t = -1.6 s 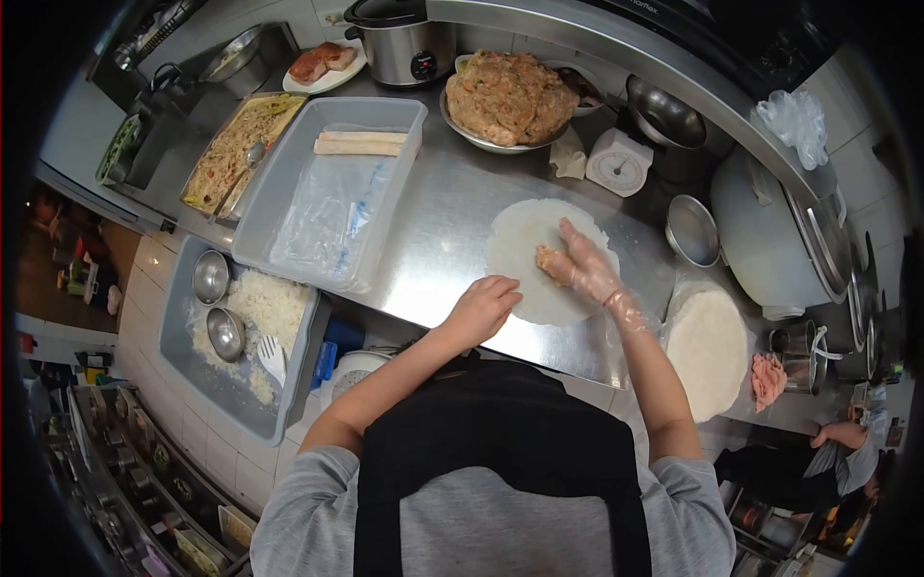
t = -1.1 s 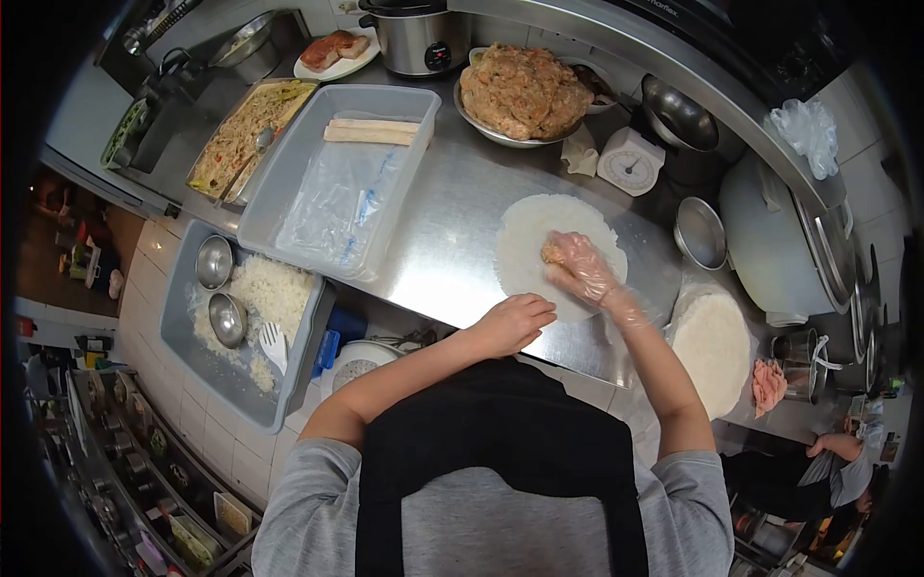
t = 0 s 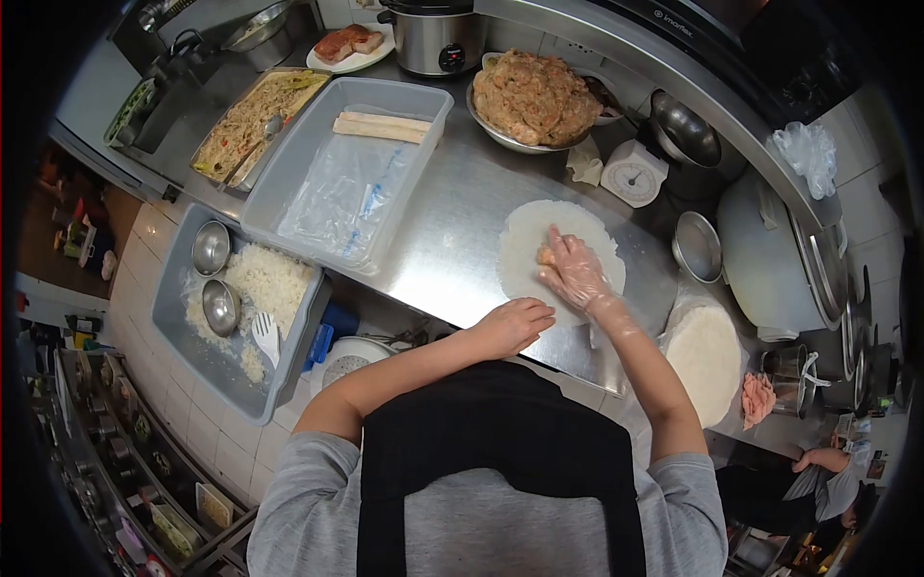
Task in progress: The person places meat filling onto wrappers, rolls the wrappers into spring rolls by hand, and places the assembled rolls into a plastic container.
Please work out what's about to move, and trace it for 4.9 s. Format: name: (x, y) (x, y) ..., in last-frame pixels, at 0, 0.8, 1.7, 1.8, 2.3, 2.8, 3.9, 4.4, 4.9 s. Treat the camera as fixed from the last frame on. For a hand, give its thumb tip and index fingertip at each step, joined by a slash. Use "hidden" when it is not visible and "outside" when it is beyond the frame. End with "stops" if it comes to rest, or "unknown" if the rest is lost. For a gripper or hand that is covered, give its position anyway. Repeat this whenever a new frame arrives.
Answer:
portion of meat filling: (549, 257) (547, 262) (535, 257) (532, 255) (533, 254) (523, 251) (529, 252) stops
left hand: (535, 338)/(553, 320) (534, 338)/(554, 320) (533, 338)/(551, 319) (525, 332)/(540, 310) (512, 325)/(523, 304) (510, 324)/(523, 304) (515, 280)/(523, 212) stops
right hand: (549, 273)/(555, 234) (551, 274)/(560, 254) (533, 278)/(536, 241) (540, 291)/(535, 251) (539, 262)/(545, 249) (523, 262)/(529, 251) (535, 266)/(540, 244) (535, 267)/(542, 249) (550, 267)/(551, 248)

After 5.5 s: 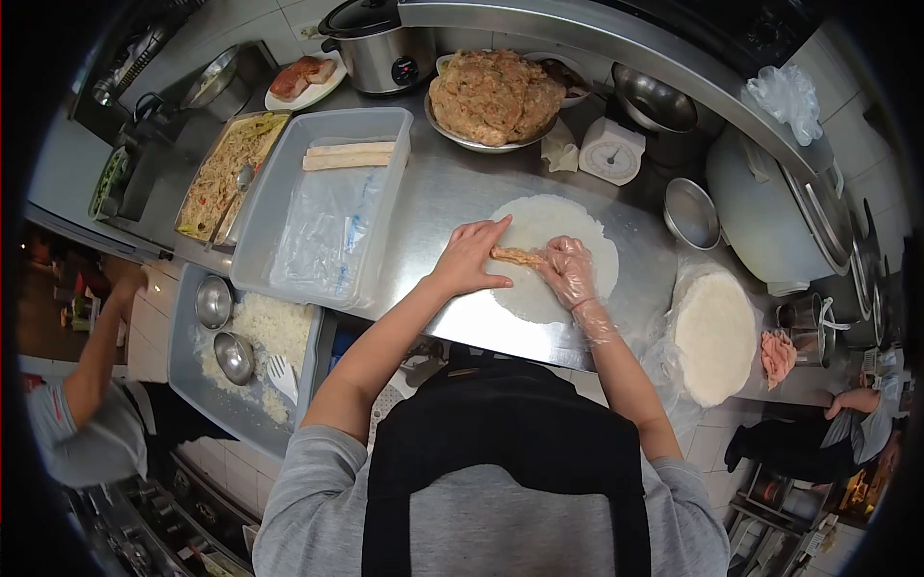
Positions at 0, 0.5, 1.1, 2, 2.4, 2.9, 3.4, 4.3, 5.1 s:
portion of meat filling: (523, 258) (529, 260) (528, 259) (533, 261) (533, 261) (534, 261) (541, 262) stops
right hand: (536, 277)/(538, 246) (548, 268)/(548, 250) (546, 277)/(547, 254) (556, 277)/(559, 254) (554, 275)/(556, 256) (570, 267)/(569, 251) (569, 281)/(572, 260) (578, 281)/(580, 256) (570, 283)/(573, 258)

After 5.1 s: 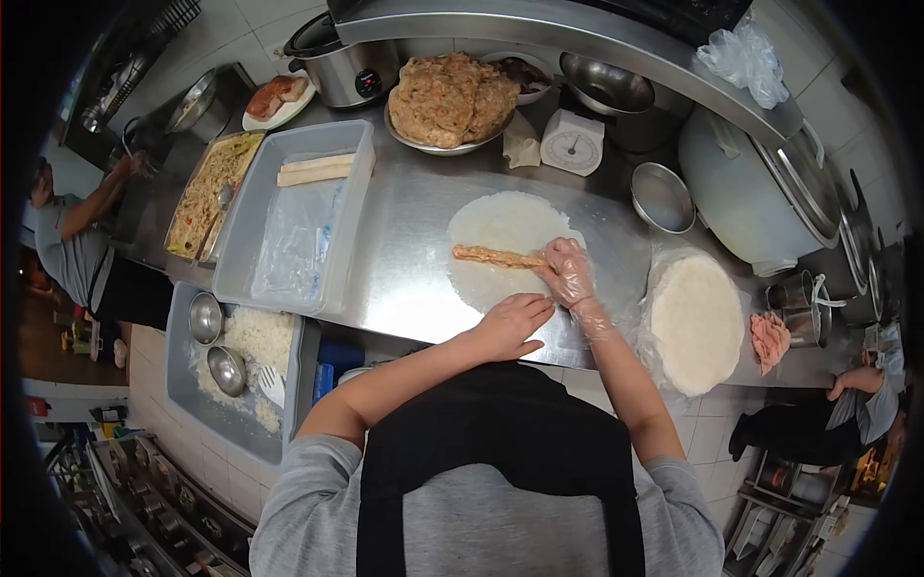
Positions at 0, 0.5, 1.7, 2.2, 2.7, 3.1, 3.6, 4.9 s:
round spring roll wrapper: (515, 252) (515, 252) (515, 252) (515, 252) (515, 252) (517, 255) (514, 240) (518, 231)
left hand: (540, 343)/(552, 310) (555, 340)/(567, 307) (568, 354)/(578, 310) (566, 361)/(573, 316) (561, 354)/(575, 322) (506, 325)/(512, 310) (519, 276)/(516, 271) (551, 266)/(551, 247)
right hand: (535, 277)/(536, 252) (560, 270)/(557, 255) (561, 283)/(560, 255) (494, 268)/(499, 256) (479, 244)/(487, 224) (582, 277)/(583, 258) (556, 290)/(561, 255) (527, 201)/(531, 208)

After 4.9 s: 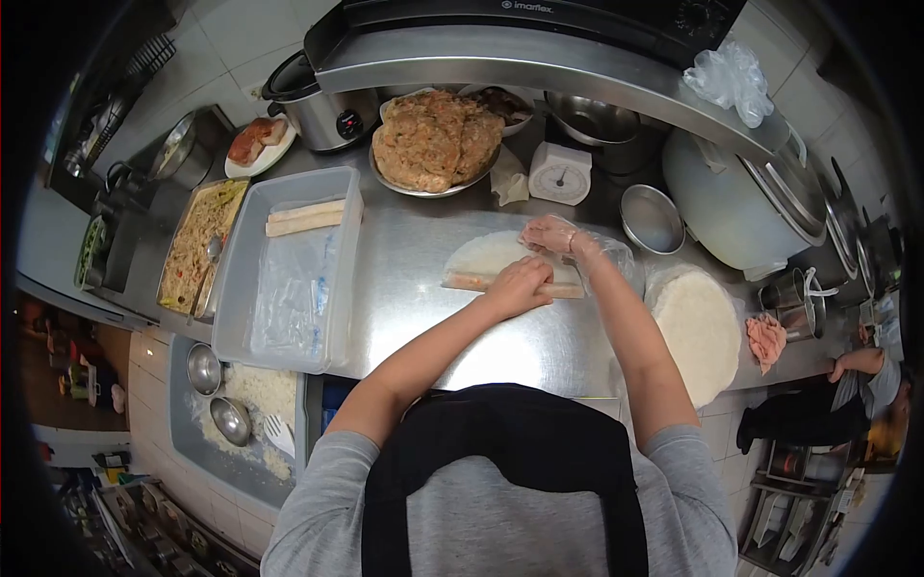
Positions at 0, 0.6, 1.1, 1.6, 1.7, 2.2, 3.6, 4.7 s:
round spring roll wrapper: (513, 267) (488, 263) (504, 268) (505, 269) (506, 268) (503, 272) (493, 272) (514, 273)
left hand: (549, 302)/(547, 283) (567, 306)/(569, 287) (541, 303)/(539, 282) (510, 303)/(506, 283) (499, 299)/(494, 279) (468, 303)/(465, 285) (551, 305)/(547, 288) (498, 305)/(490, 286)
right hand: (520, 238)/(524, 244) (522, 248)/(525, 239) (517, 246)/(519, 241) (491, 241)/(498, 241) (491, 242)/(498, 242) (491, 239)/(498, 239) (502, 247)/(501, 241) (539, 252)/(528, 245)

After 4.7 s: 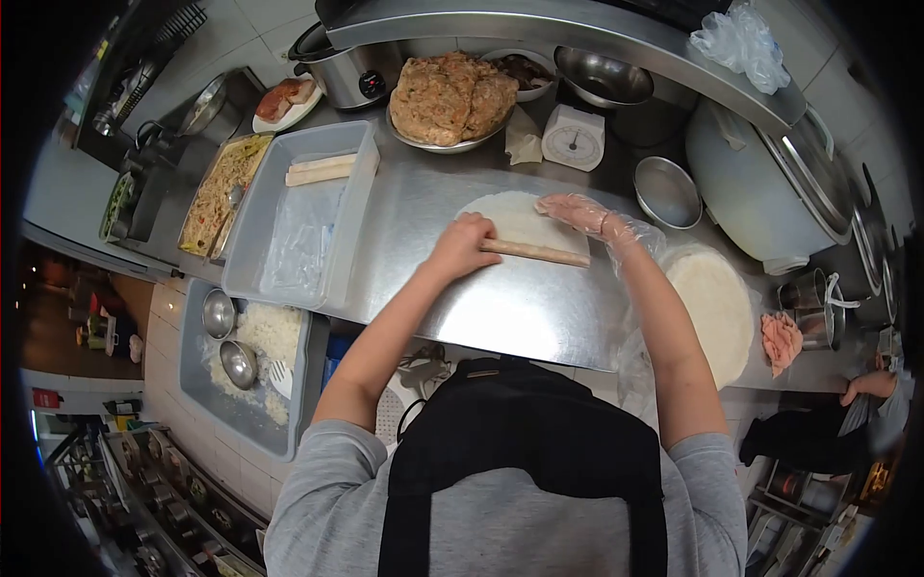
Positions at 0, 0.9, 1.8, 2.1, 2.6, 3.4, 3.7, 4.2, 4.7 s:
round spring roll wrapper: (523, 234) (491, 267) (479, 267) (486, 262) (485, 258) (491, 266) stops
left hand: (499, 260)/(492, 241) (466, 294)/(464, 280) (469, 291)/(483, 274) (467, 275)/(484, 260) (480, 282)/(493, 255) (505, 312)/(504, 265) stops
right hand: (546, 212)/(536, 205) (528, 292)/(534, 283) (520, 285)/(519, 276) (511, 277)/(510, 267) (519, 275)/(517, 264) (661, 188)/(673, 190) (536, 250)/(554, 241) (517, 251)/(536, 236) (665, 198)/(680, 191)

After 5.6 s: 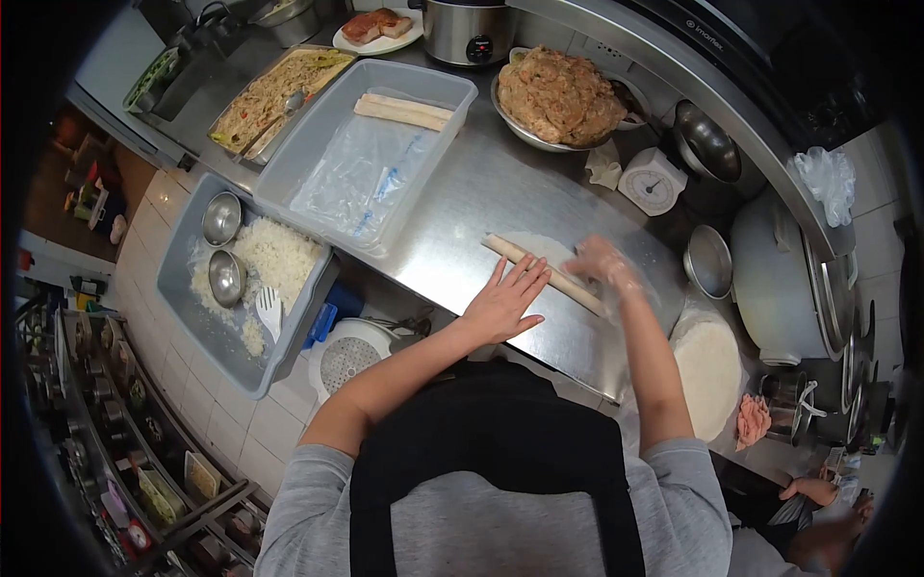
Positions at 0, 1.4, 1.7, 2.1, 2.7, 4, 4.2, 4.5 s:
round spring roll wrapper: (546, 271) (535, 268) (526, 262) (531, 261) (546, 271) stops
right hand: (571, 266)/(588, 256) (533, 241)/(556, 233) (510, 238)/(535, 230) (513, 243)/(538, 228) (552, 257)/(572, 246) (578, 267)/(595, 268) (582, 262)/(599, 257) (586, 255)/(603, 253)

